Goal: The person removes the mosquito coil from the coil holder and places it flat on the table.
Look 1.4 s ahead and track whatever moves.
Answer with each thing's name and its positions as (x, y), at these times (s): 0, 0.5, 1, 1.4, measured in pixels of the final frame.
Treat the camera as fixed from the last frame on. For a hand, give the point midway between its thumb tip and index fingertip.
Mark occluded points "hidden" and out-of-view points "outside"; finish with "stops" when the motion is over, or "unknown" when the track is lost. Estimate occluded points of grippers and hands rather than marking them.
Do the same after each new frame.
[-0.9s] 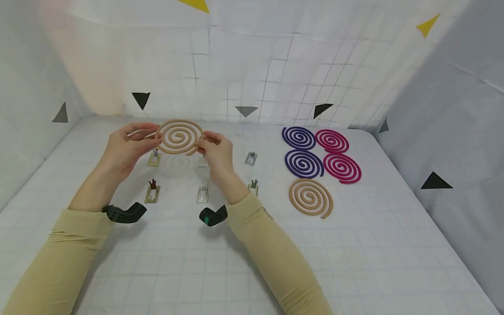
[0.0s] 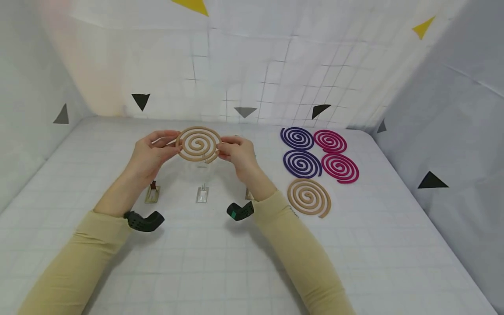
tan spiral mosquito coil: (198, 144) (228, 144) (255, 145) (276, 152)
left hand: (183, 140) (214, 137) (242, 141) (264, 148)
right hand: (223, 142) (253, 143) (280, 144) (301, 151)

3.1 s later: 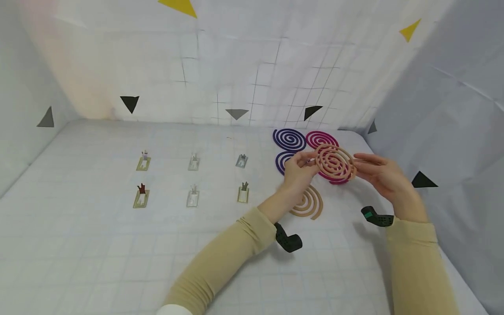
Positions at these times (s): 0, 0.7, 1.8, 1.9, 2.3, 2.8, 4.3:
tan spiral mosquito coil: (335, 163) (340, 179) (347, 195) (347, 195) (346, 196) (345, 199) (345, 203)
left hand: (325, 161) (330, 178) (338, 191) (337, 192) (337, 190) (336, 189) (332, 187)
right hand: (361, 158) (366, 180) (368, 187) (368, 187) (369, 185) stops

